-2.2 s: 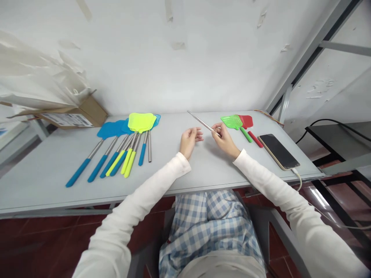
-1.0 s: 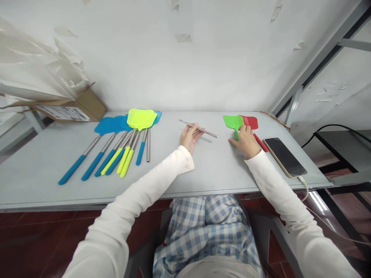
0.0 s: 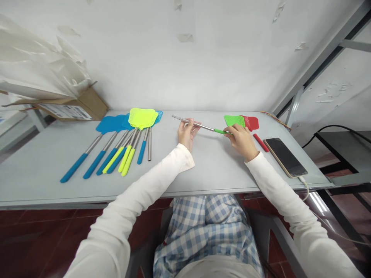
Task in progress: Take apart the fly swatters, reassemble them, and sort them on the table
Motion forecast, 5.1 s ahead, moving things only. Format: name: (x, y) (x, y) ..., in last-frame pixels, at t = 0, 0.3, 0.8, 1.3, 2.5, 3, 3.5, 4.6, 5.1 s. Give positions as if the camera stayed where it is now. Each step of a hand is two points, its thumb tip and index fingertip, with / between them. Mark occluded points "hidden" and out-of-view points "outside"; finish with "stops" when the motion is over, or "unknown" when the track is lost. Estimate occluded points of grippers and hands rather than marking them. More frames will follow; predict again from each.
telescopic metal rod: (194, 124) (194, 122) (194, 121) (194, 107) (202, 125) (204, 126) (203, 127) (118, 137) (119, 137)
green handle grip: (222, 132) (222, 132) (213, 131) (190, 139) (172, 134) (171, 136) (170, 140) hidden (114, 158)
green swatter head: (234, 120) (234, 120) (234, 120) (232, 121) (231, 107) (232, 112) (230, 114) (124, 118) (124, 119)
telescopic metal rod: (150, 144) (150, 144) (150, 144) (150, 144) (150, 144) (150, 144) (150, 144) (150, 144) (157, 136)
left hand: (194, 118)/(191, 121) (194, 117)/(192, 120) (204, 123)/(205, 122) (195, 116)/(200, 122) (197, 128)/(197, 126) (197, 129)/(199, 126) (199, 131)/(200, 128) (121, 146)/(123, 140) (165, 147)/(166, 142)
right hand: (227, 133)/(224, 133) (226, 132)/(223, 133) (215, 133)/(214, 133) (225, 127)/(233, 123) (225, 121)/(228, 120) (224, 125)/(226, 123) (221, 127)/(222, 128) (215, 137)/(216, 137) (215, 137)/(215, 138)

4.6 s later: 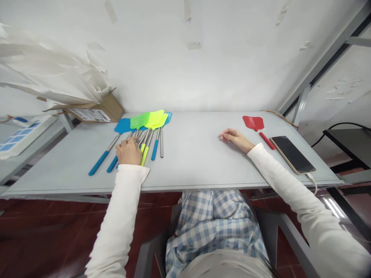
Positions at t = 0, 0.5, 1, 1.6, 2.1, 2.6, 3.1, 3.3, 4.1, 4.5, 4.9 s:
telescopic metal rod: (162, 143) (168, 135) (206, 139) (206, 129) (205, 129) (192, 116) (208, 126) (209, 126) (208, 125) (208, 127) (205, 127)
red handle grip: (267, 141) (267, 141) (254, 139) (242, 138) (227, 136) (210, 133) (179, 137) (180, 138) (179, 139) (177, 138) (175, 136)
red swatter head: (253, 122) (253, 122) (253, 122) (253, 122) (253, 122) (253, 120) (247, 118) (239, 112) (234, 114) (235, 115) (232, 118)
left hand: (137, 144)/(138, 139) (175, 146)/(176, 141) (205, 140)/(206, 136) (209, 129)/(206, 128) (217, 133)/(211, 132) (201, 117)/(202, 120) (205, 130)/(205, 127) stops
right hand: (222, 135)/(223, 136) (222, 136)/(222, 137) (259, 132)/(259, 131) (240, 139)/(240, 138) (224, 136)/(224, 136) (237, 125)/(244, 119) (245, 124)/(245, 121) (245, 115)/(244, 113) (230, 123)/(230, 119) (228, 124)/(228, 121) (224, 127)/(225, 125)

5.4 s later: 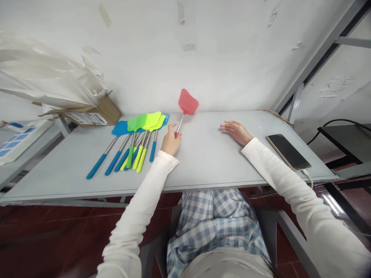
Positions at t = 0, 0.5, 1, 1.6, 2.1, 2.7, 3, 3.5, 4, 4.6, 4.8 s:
telescopic metal rod: (180, 125) (164, 133) (164, 135) (164, 135) (164, 135) (164, 135) (179, 131) (207, 123) (219, 123) (221, 126) (222, 125)
red handle grip: (176, 135) (167, 145) (159, 153) (159, 153) (159, 153) (159, 153) (162, 150) (180, 144) hidden hidden hidden
red swatter head: (188, 103) (169, 119) (169, 119) (169, 119) (169, 119) (169, 119) (175, 120) (223, 110) (241, 107) (241, 112) (241, 110)
left hand: (178, 136)/(178, 124) (165, 150)/(167, 140) (192, 142)/(191, 136) (202, 130)/(201, 124) (202, 131)/(201, 124) (192, 128)/(192, 122) (171, 128)/(169, 124) (207, 124)/(210, 115) (212, 130)/(212, 128) (216, 133)/(212, 134) (218, 131)/(214, 133)
right hand: (227, 122)/(225, 123) (227, 127)/(226, 125) (225, 128)/(221, 127) (221, 127)/(219, 122) (220, 128)/(218, 122) (221, 128)/(219, 122) (221, 128)/(219, 122) (216, 128)/(212, 124) (228, 113)/(224, 117) (230, 114)/(225, 121) (231, 112)/(227, 119)

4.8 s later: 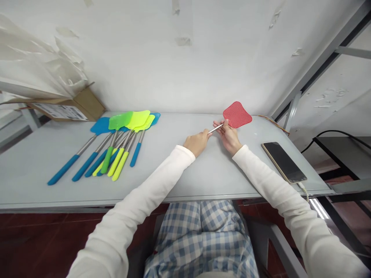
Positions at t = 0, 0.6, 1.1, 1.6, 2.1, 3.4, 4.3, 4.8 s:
telescopic metal rod: (216, 129) (216, 128) (215, 126) (222, 123) (211, 124) (204, 125) (215, 121) (218, 124)
red swatter head: (237, 115) (237, 114) (245, 108) (260, 108) (278, 109) (230, 101) (248, 100) (270, 103)
left hand: (211, 136)/(207, 137) (210, 135)/(206, 136) (206, 134)/(202, 134) (204, 134)/(198, 134) (169, 136)/(164, 138) (200, 131)/(199, 135) (200, 134)/(195, 137) (186, 140)/(180, 144)
right hand: (226, 116)/(221, 123) (228, 114)/(223, 120) (221, 116)/(214, 121) (241, 110)/(236, 116) (259, 110)/(252, 110) (219, 112)/(210, 121) (237, 100)/(231, 111) (243, 108)/(237, 115)

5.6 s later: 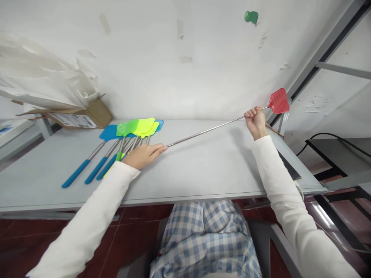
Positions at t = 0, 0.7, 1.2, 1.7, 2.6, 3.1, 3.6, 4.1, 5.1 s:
telescopic metal rod: (216, 127) (216, 131) (205, 130) (203, 136) (239, 130) (240, 134) (241, 138) stops
red swatter head: (279, 101) (266, 105) (232, 107) (220, 122) (236, 118) (236, 126) stops
blue fly swatter: (148, 141) (148, 141) (148, 141) (148, 141) (148, 141) (148, 141) (159, 143) (200, 133) (207, 129)
left hand: (165, 149)/(161, 155) (178, 150)/(174, 157) (187, 144)/(183, 154) (200, 138)/(196, 149) (172, 142)/(170, 137) (147, 146)/(140, 140) (158, 147)/(156, 146) (197, 137)/(195, 133) (197, 140)/(194, 140)
right hand: (262, 104)/(257, 109) (257, 109)/(249, 114) (232, 109)/(224, 114) (220, 121)/(212, 125) (236, 130)/(239, 128) (240, 135)/(244, 132) (240, 136)/(242, 133) (208, 124)/(202, 128) (219, 112)/(212, 120)

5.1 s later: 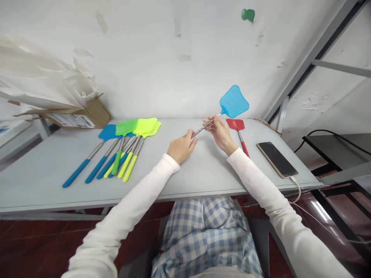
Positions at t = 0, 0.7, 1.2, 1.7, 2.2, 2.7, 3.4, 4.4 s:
blue fly swatter: (205, 126) (210, 128) (208, 125) (205, 126) (201, 128) (208, 131) (213, 124) (213, 128)
left hand: (196, 139)/(193, 138) (192, 145)/(189, 146) (186, 140)/(183, 142) (183, 143)/(181, 147) (197, 134)/(195, 141) (203, 140)/(199, 143) (185, 146)/(182, 149) (178, 150)/(174, 156)
right hand: (217, 110)/(211, 119) (233, 107)/(229, 112) (237, 103)/(230, 105) (245, 102)/(238, 105) (219, 112)/(209, 115) (221, 113)/(218, 123) (246, 99)/(242, 108) (258, 100)/(253, 105)

